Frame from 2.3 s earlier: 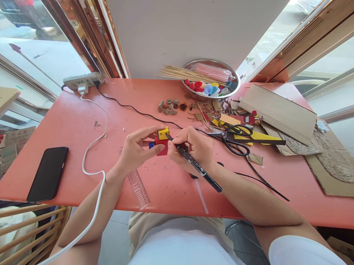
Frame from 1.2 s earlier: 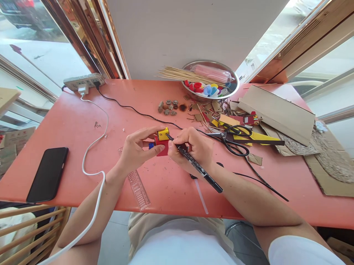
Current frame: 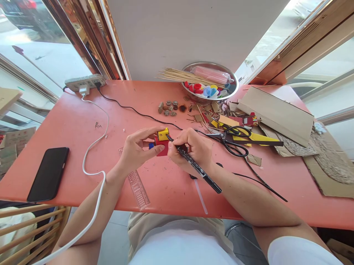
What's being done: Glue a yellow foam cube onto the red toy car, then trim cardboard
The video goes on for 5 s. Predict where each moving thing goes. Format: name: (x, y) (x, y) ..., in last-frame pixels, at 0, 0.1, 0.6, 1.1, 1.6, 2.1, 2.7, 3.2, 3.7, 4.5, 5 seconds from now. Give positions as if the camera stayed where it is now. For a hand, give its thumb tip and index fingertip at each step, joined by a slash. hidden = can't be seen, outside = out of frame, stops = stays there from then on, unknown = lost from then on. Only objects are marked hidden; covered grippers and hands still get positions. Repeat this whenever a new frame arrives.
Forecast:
black marker pen: (195, 164) (195, 165) (195, 165) (195, 165) (195, 165) (193, 167) (189, 166) (188, 164) (187, 165) (189, 166) (191, 164)
right hand: (172, 141)/(180, 151) (171, 141)/(179, 151) (171, 141)/(179, 151) (172, 140)/(180, 151) (173, 142)/(180, 151) (171, 143)/(180, 153) (170, 143)/(176, 154) (169, 143)/(173, 154) (172, 144)/(175, 155) (173, 144)/(176, 153) (174, 143)/(179, 152)

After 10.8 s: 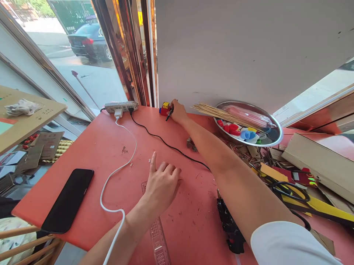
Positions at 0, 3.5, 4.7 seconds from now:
red toy car with yellow cube and blue wheels: (165, 109) (171, 119) (171, 119)
black marker pen: (170, 112) (316, 207) (303, 193)
left hand: (175, 175)/(178, 175) (181, 172)/(171, 176) (185, 175)/(175, 179)
right hand: (168, 113)/(170, 107) (272, 183)/(273, 179) (304, 193)/(285, 179)

